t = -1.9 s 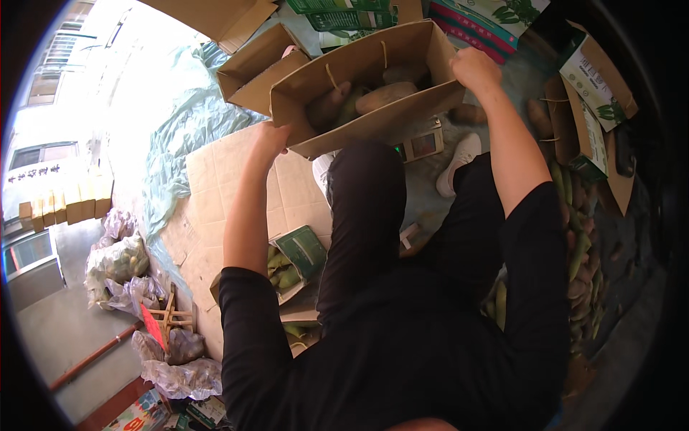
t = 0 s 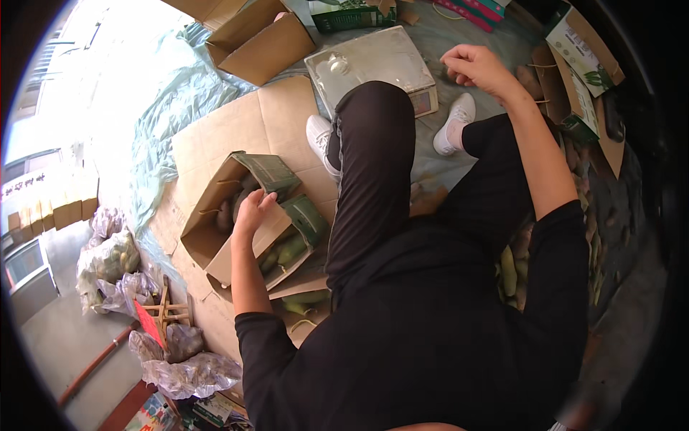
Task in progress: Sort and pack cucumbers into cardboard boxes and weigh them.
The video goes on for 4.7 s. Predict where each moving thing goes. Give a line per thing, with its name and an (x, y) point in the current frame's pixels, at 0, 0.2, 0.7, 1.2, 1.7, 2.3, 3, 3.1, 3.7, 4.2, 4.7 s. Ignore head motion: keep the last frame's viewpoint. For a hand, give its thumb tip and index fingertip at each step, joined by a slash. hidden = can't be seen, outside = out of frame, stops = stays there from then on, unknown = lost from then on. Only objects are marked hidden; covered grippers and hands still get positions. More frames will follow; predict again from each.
green and white cardboard box filled with vegetables: (239, 210) (239, 209) (234, 205) (228, 183) (239, 203) (240, 205) (234, 206) (237, 204) (242, 197) (238, 190) (235, 183)
left hand: (274, 196)/(264, 197) (279, 198)/(268, 196) (247, 166)/(240, 175) (241, 144)/(228, 155) (262, 178)/(255, 185) (268, 191)/(259, 194) (266, 190)/(258, 192) (269, 186)/(261, 190) (271, 185)/(263, 189) (261, 190)/(253, 202) (260, 196)/(264, 207)
right hand: (445, 59)/(442, 62) (439, 69)/(436, 72) (444, 78)/(439, 80) (442, 83)/(439, 83) (426, 88)/(423, 86) (421, 81)/(417, 77) (514, 138)/(511, 138) (506, 164)/(502, 164) (491, 179)/(489, 183) (531, 147)/(532, 146) (560, 119)/(562, 116)

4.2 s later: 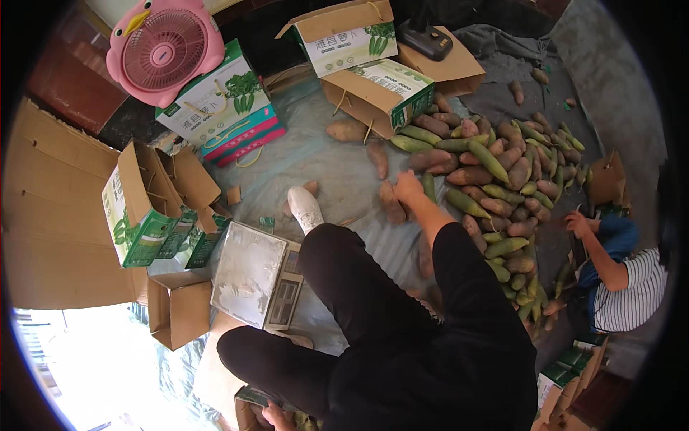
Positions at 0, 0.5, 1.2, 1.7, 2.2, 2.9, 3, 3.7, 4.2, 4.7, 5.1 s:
green and white cardboard box filled with vegetables: (254, 409) (250, 405) (252, 402) (254, 399) (255, 414) outside outside hidden hidden hidden hidden
green and white cardboard box with yellow handles: (378, 97) (378, 94) (390, 103) (432, 171) (426, 189) (417, 175) (409, 167) (213, 264) (229, 271) (225, 253) (234, 249)
green and white cardboard box with loose flap: (347, 38) (347, 38) (347, 38) (347, 38) (347, 38) (347, 38) (347, 38) (347, 38) (347, 38) (347, 38) (340, 57)
left hand: (268, 398)/(272, 405) (272, 399)/(282, 403) (279, 403)/(277, 403) (274, 399)/(282, 401) (267, 395)/(273, 400) (234, 406)/(225, 404) (225, 401)/(215, 398) (236, 313)/(222, 288) (244, 303)/(246, 293) (237, 295)/(235, 293) (246, 304)/(239, 302)
right hand: (396, 184)/(398, 179) (390, 131)/(390, 123) (409, 114)/(411, 100) (493, 193)/(493, 181) (491, 214)/(489, 201) (480, 179)/(477, 170) (480, 169)/(477, 159) (225, 195)/(223, 189) (233, 208)/(229, 209) (325, 112)/(326, 106) (323, 107)/(326, 88)

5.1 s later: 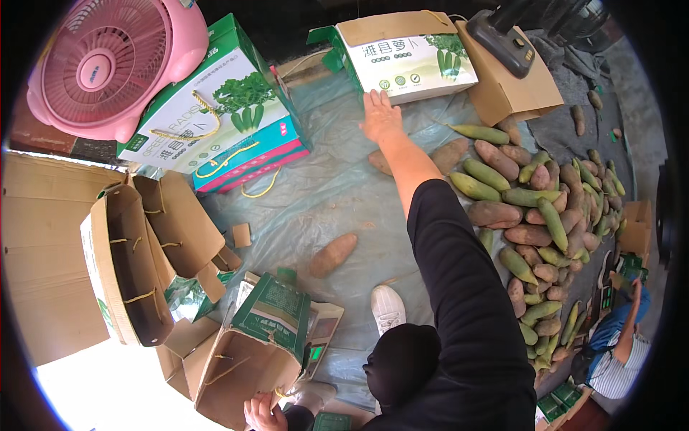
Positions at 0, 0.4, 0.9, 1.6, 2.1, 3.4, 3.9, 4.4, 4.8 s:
green and white cardboard box with yellow handles: (254, 353) (254, 353) (254, 358) (260, 360) (262, 362) (241, 363) (237, 365) stops
green and white cardboard box with loose flap: (407, 58) (409, 63) (432, 89) (418, 65) (399, 113) stops
left hand: (276, 403)/(267, 399) (277, 404)/(268, 398) (279, 402)/(270, 397) (288, 405)/(278, 397) (285, 406)/(282, 399) (264, 392)/(243, 380) (250, 404)/(239, 397) stops
right hand: (365, 123)/(369, 95) (367, 148)/(374, 116) (422, 132)/(420, 97) (402, 107)/(397, 103) (397, 187)/(392, 179) (454, 322)/(451, 316) (452, 337)/(450, 333) (459, 334)/(459, 333) (465, 329)/(469, 325)

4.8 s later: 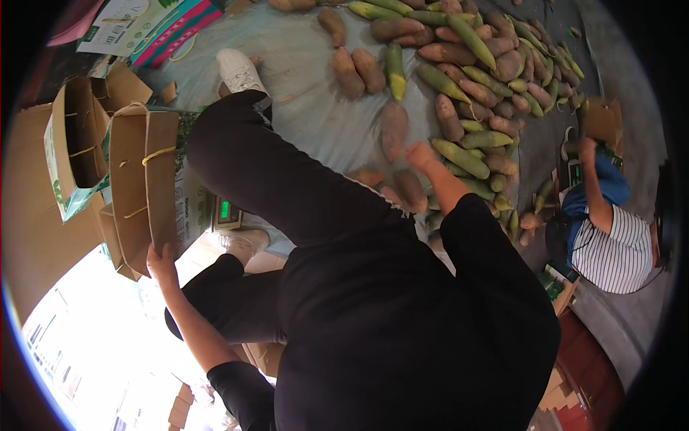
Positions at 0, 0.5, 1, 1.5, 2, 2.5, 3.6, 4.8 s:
short brown radish: (410, 190) (408, 181) (403, 179) hidden hidden hidden (391, 163) (385, 163)
tapered reddish-brown radish: (238, 77) (238, 77) (238, 77) (238, 77) (238, 77) (250, 62) (278, 52) (278, 52)
left hand: (165, 245)/(160, 238) (164, 245)/(159, 238) (168, 247)/(162, 241) (171, 242)/(165, 236) (174, 251)/(169, 250) (174, 260)/(169, 258) (170, 251)/(165, 249) (173, 245)/(165, 240)
right hand: (401, 155)/(406, 154) (406, 191)/(418, 171) (400, 190)/(413, 171) (393, 167)/(405, 143) (301, 77)/(293, 66) (257, 67)/(251, 63) (378, 94)/(378, 82) (384, 181)/(392, 152)

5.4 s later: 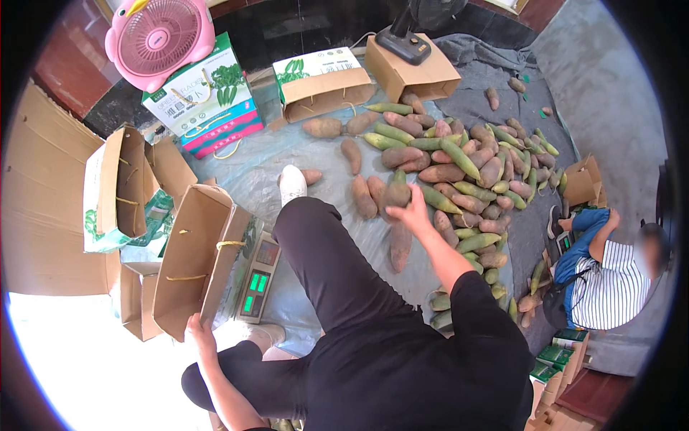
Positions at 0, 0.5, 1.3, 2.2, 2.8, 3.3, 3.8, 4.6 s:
green and white cardboard box with yellow handles: (202, 261) (197, 272) (197, 266) (205, 265) (209, 256) (204, 265) (205, 267) (198, 276)
short brown radish: (397, 197) (164, 197) hidden hidden hidden (226, 281) (226, 281) hidden
long brown radish: (399, 246) (399, 246) (399, 246) (399, 246) (406, 240) (400, 233) (321, 163) (199, 291)
left hand: (205, 324)/(203, 320) (206, 323)/(204, 318) (210, 325)/(205, 320) (205, 327)/(201, 321) (212, 316)/(207, 313) (211, 324)/(210, 321) (214, 324)/(217, 322) (213, 335)/(214, 333)
right hand: (388, 211)/(403, 186) (183, 225)/(164, 172) (182, 268)/(166, 254) (400, 258)/(405, 251) (398, 257)/(406, 249) (395, 244)/(398, 244) (341, 181)/(338, 159) (219, 274)/(203, 270)

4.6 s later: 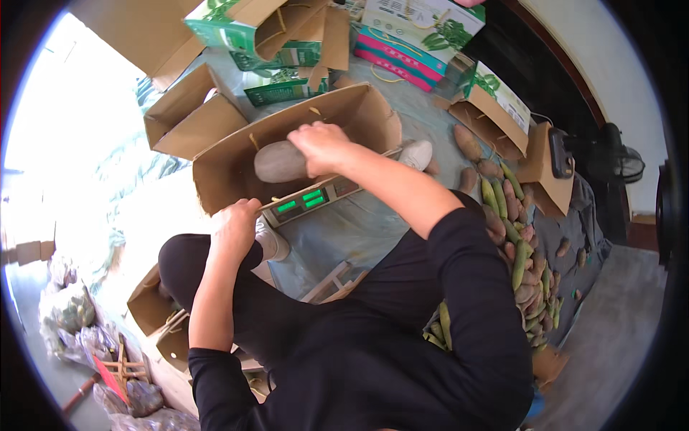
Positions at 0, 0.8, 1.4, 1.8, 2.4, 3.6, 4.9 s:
green and white cardboard box with yellow handles: (296, 149) (294, 147) (286, 147) (285, 152) (277, 152) (298, 144) (295, 146)
long brown radish: (283, 162) (297, 161) stops
green radish with yellow tip: (470, 245) (470, 245) (470, 245) (470, 245) (470, 244) (468, 127) hidden
left hand: (252, 213)/(255, 211) (242, 205)/(242, 198) (235, 202)/(234, 195) (234, 200)/(229, 191) (225, 203)/(222, 193) (250, 205)/(249, 197) (241, 202)/(239, 193)
right hand: (316, 166)/(302, 146) (475, 181)/(479, 168) (430, 269)/(433, 267) (445, 264)/(449, 266) (455, 253)/(450, 256) (499, 137)/(497, 124) (454, 233)/(456, 232)

